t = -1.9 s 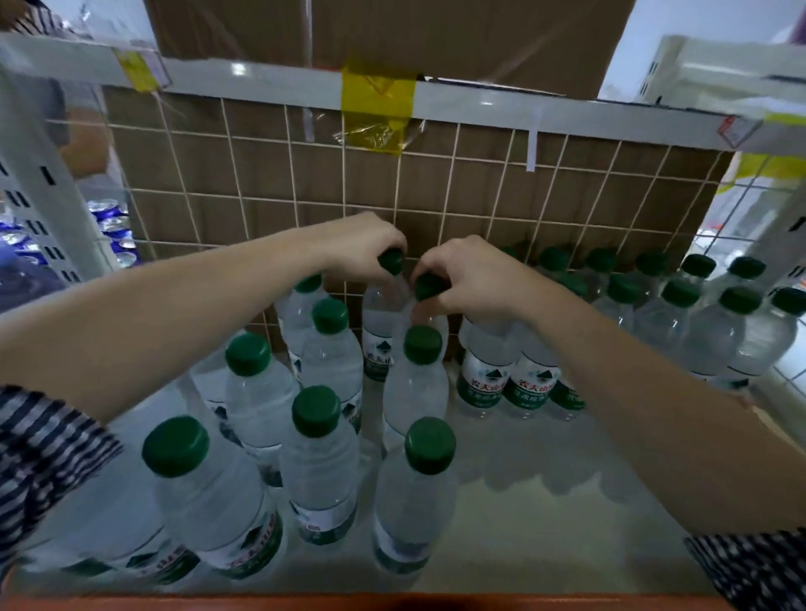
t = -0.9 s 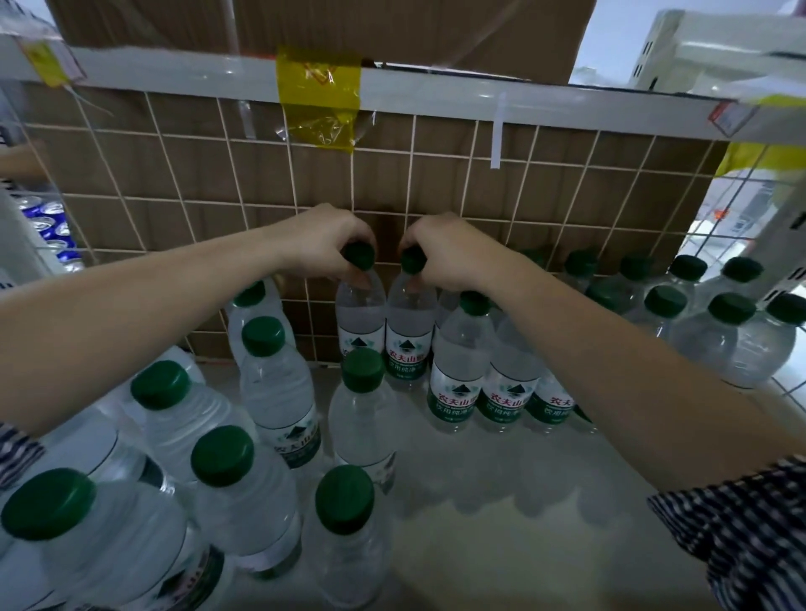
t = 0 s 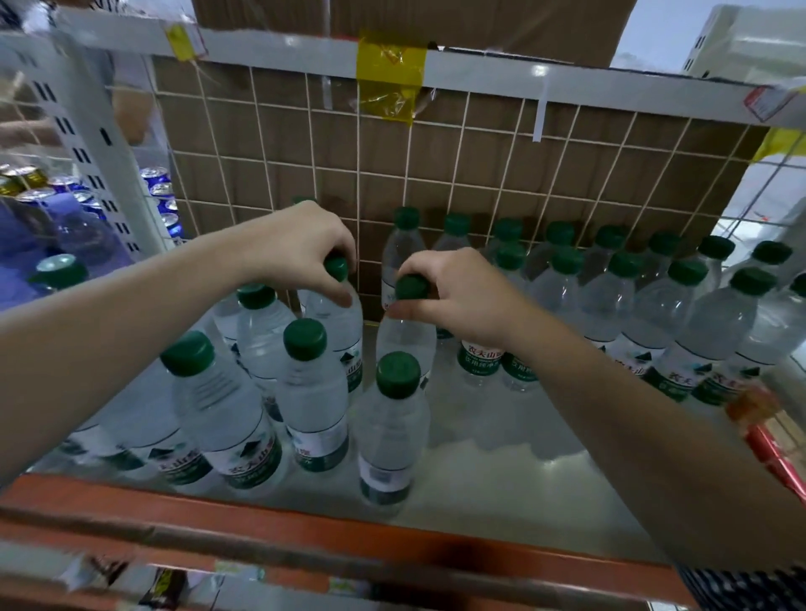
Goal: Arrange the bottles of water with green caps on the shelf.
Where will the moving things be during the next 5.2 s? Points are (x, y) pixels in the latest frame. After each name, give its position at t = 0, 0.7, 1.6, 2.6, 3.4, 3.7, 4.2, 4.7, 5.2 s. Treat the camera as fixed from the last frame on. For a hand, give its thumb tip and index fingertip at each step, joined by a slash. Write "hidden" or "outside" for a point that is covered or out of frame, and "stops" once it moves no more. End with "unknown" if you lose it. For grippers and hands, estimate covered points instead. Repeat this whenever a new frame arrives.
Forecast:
green-capped water bottle: (338, 325) (392, 299) stops
green-capped water bottle: (405, 338) (441, 306) (433, 309) stops
green-capped water bottle: hidden hidden (290, 234) (309, 258) (307, 236) stops
green-capped water bottle: (314, 269) (314, 269) (314, 282) (354, 265) (361, 234) stops
green-capped water bottle: hidden hidden (229, 299) (229, 299) (229, 299) (225, 298) (250, 299) (281, 289) (283, 289)
green-capped water bottle: (264, 340) (264, 340) (264, 340) (264, 340) (264, 340) (266, 340) (312, 297) (334, 295) (331, 296)
left hand: (359, 300)/(356, 271) (412, 269)/(405, 250) (277, 212)/(286, 204) (319, 227)/(315, 209) (294, 215)/(305, 213) (236, 272)/(261, 272) (262, 260)/(263, 249) (292, 249)/(301, 233) (293, 252)/(306, 232)
right hand: (381, 309)/(393, 287) (420, 266)/(440, 247) (303, 236)/(301, 205) (355, 229)/(346, 212) (281, 234)/(290, 229) (244, 317)/(244, 284) (287, 253)/(310, 247) (318, 258)/(323, 237) (329, 262)/(312, 246)

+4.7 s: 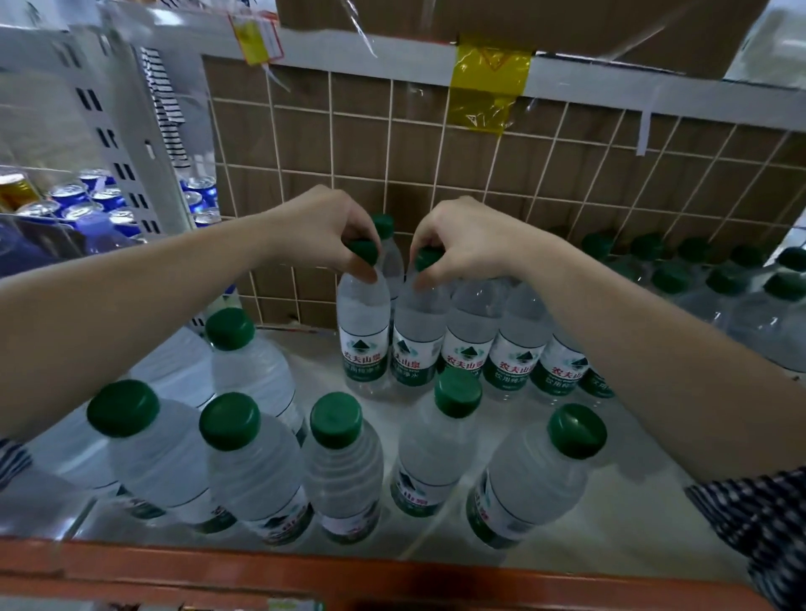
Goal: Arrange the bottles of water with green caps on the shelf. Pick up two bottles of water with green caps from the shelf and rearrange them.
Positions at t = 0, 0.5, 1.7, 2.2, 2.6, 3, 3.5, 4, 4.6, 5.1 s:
green-capped water bottle: (436, 447) (436, 447) (436, 447) (444, 434) (474, 426) (457, 420) (575, 421) (734, 424) (735, 430) (725, 423)
green-capped water bottle: (530, 479) (530, 479) (530, 479) (525, 471) (543, 449) (550, 448) (714, 429) outside outside outside
left hand: (379, 276)/(385, 257) (382, 278)/(390, 254) (501, 312)/(503, 312) (484, 452)/(418, 370) (495, 471)/(445, 404) (483, 474)/(428, 421) (607, 493)/(549, 431) (765, 489)/(695, 428) (760, 507)/(704, 442) (737, 504)/(687, 448)
right hand: (411, 284)/(407, 260) (423, 288)/(403, 271) (549, 360)/(524, 354) (502, 559)/(526, 455) (516, 526)/(540, 439) (490, 531)/(542, 461) (645, 489)/(702, 441) (804, 453)/outside (795, 439)/outside (785, 465)/outside

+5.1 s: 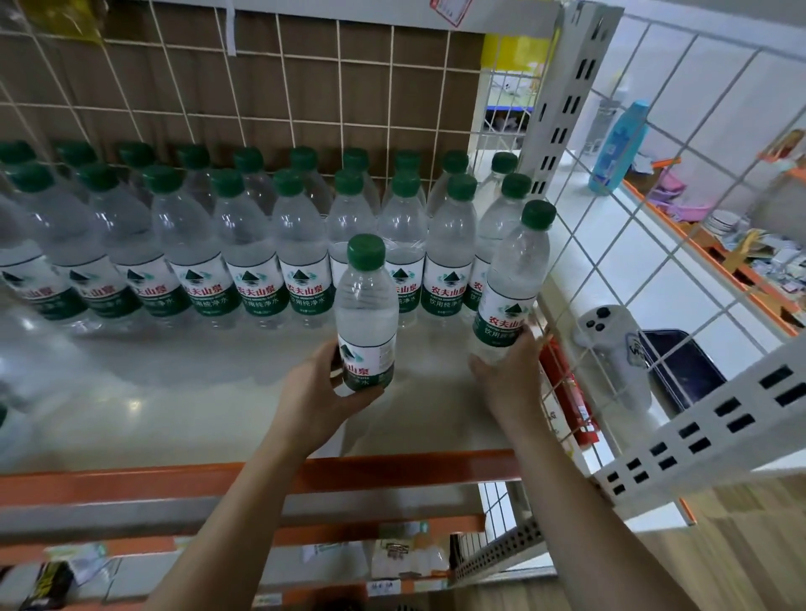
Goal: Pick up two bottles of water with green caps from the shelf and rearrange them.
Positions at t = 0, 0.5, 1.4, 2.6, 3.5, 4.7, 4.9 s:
green-capped water bottle: (366, 317) (463, 281) stops
green-capped water bottle: outside outside outside outside (121, 338) (406, 291) (407, 287)
green-capped water bottle: outside outside outside outside outside (269, 320) (266, 319)
left hand: (382, 390)/(359, 348) (476, 350)/(426, 318) (263, 403)/(254, 384) outside (8, 409)/outside (311, 376)/(271, 341) (312, 379)/(271, 341)
right hand: (465, 357)/(508, 319) (472, 400)/(476, 371) (312, 400)/(303, 387) outside/(37, 384) (118, 412)/(172, 361) (375, 349)/(430, 320) (377, 346)/(430, 322)

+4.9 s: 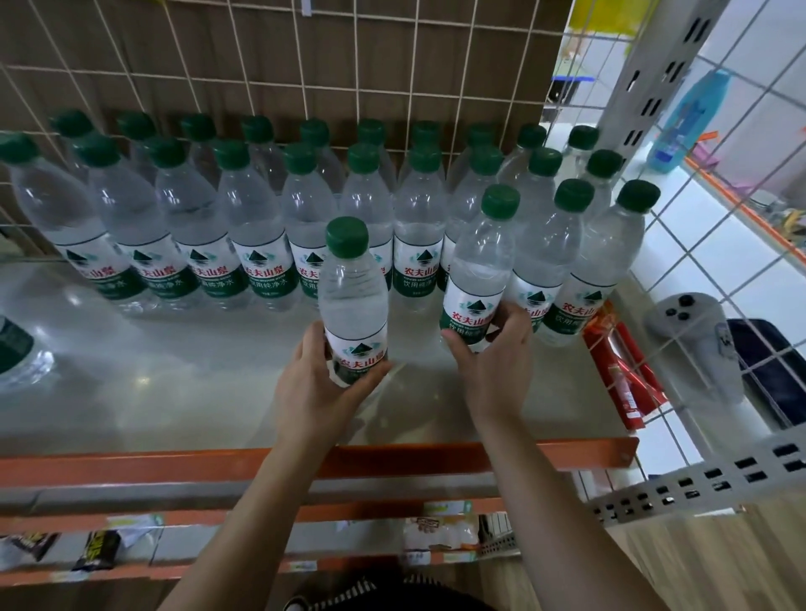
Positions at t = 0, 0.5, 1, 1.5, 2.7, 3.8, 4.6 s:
green-capped water bottle: (353, 305) (352, 306) (425, 256) (430, 260) hidden hidden (418, 248)
green-capped water bottle: hidden hidden hidden hidden outside outside (228, 285)
green-capped water bottle: hidden hidden hidden hidden outside outside (356, 268)
left hand: (392, 367)/(342, 325) (380, 356)/(338, 309) (437, 297)/(405, 262) (440, 300)/(406, 265) outside outside (255, 331)/(208, 292)
right hand: (444, 332)/(499, 307) (454, 324)/(485, 329) (462, 383)/(470, 377) (461, 385)/(465, 378) outside outside (314, 291)/(360, 262)

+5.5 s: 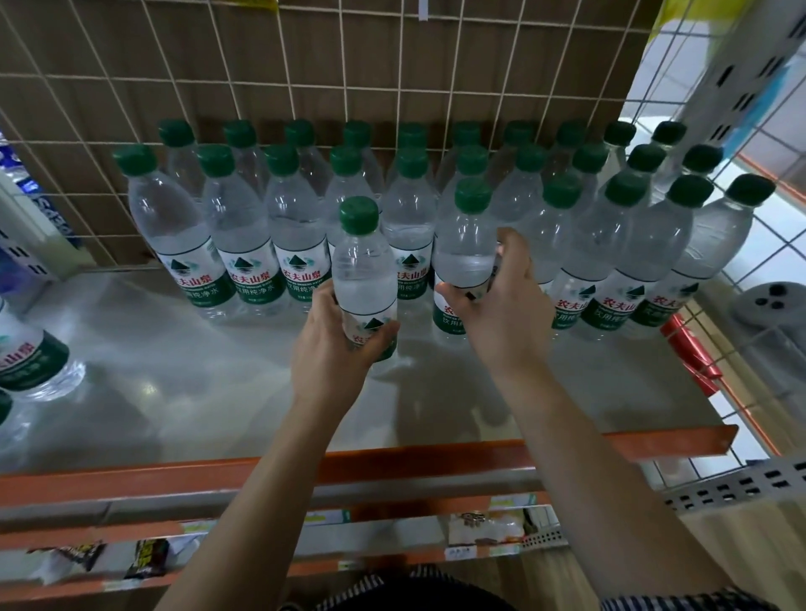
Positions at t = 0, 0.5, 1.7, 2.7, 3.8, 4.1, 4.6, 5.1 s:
green-capped water bottle: (365, 280) (366, 278) (407, 256) hidden (439, 256) stops
green-capped water bottle: outside outside outside outside (187, 296) (236, 284) (238, 281) (246, 276)
green-capped water bottle: outside outside outside outside (235, 287) (294, 278) (326, 264) (330, 259)
left hand: (393, 322)/(341, 287) (393, 322)/(343, 288) (441, 299)/(390, 262) outside (209, 342)/(170, 312) (258, 329)/(212, 293) (262, 325)/(219, 291) (268, 321)/(226, 286)
right hand: (436, 277)/(500, 238) (447, 296)/(500, 249) (482, 379)/(487, 367) (12, 382)/(38, 322) (275, 306)/(305, 276) (306, 300)/(346, 274) (319, 314)/(378, 274) (323, 314)/(375, 294)

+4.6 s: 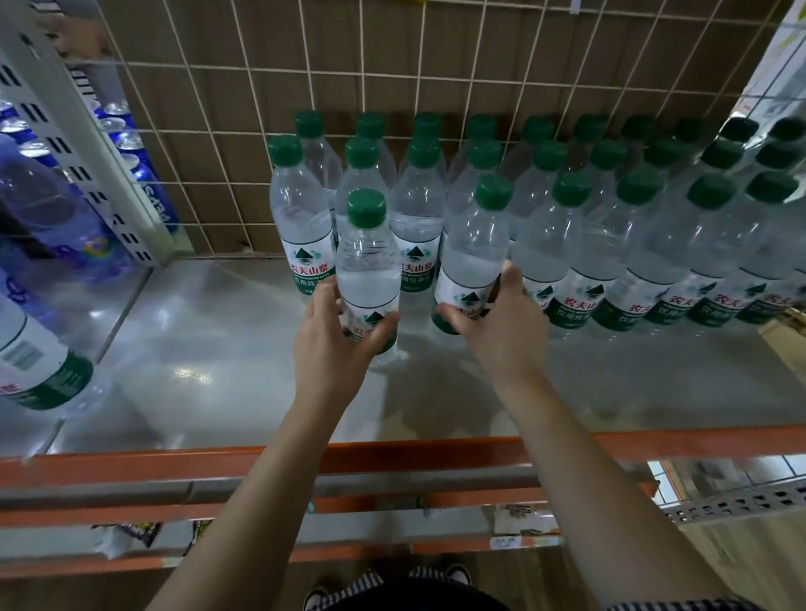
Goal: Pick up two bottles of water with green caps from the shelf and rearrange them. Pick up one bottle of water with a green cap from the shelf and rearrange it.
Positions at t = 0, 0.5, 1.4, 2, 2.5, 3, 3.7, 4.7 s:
green-capped water bottle: (368, 271) (374, 267) (420, 252) (425, 272) stops
green-capped water bottle: (32, 353) (32, 353) (32, 353) (32, 353) outside outside (213, 284) (322, 278)
left hand: (393, 315)/(347, 281) (398, 311)/(354, 276) (444, 295)/(398, 272) (252, 350)/(231, 331) (45, 430)/(29, 424) (42, 427)/(41, 422) (150, 386)/(150, 369) (253, 364)/(251, 352)
right hand: (438, 305)/(495, 266) (440, 305)/(496, 286) (465, 371)/(469, 357) (332, 356)/(327, 339) outside/(35, 316) (9, 377)/(59, 306) (215, 332)/(257, 273) (309, 266)/(372, 207)

